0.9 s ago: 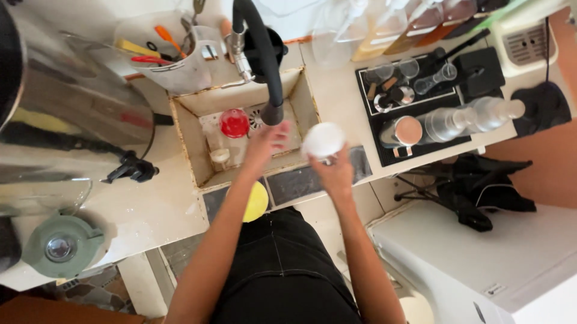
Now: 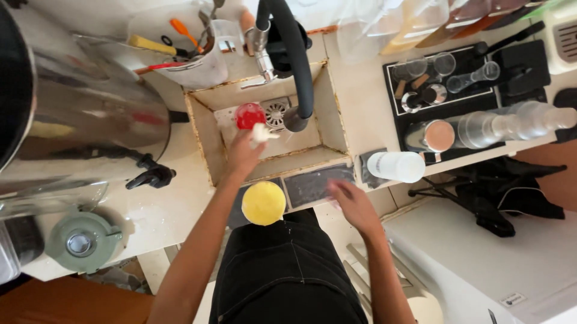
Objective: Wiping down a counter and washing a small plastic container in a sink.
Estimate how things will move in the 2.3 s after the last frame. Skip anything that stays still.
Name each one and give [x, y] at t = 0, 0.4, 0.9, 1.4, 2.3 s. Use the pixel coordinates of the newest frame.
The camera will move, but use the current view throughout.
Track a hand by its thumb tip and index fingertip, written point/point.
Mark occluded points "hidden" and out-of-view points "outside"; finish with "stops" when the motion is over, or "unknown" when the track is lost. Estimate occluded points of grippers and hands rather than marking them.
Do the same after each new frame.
small white nozzle cap: [261, 134] [283, 132] [292, 137] [281, 130] [315, 143]
left hand: [266, 144]/[258, 135] [289, 140]/[279, 135] [297, 133]/[293, 121] [281, 124]/[285, 120] [305, 138]/[312, 131]
right hand: [332, 188]/[330, 183] [296, 132]/[291, 133] [296, 137]/[297, 134] [301, 132]/[299, 127] [302, 146]/[296, 150]

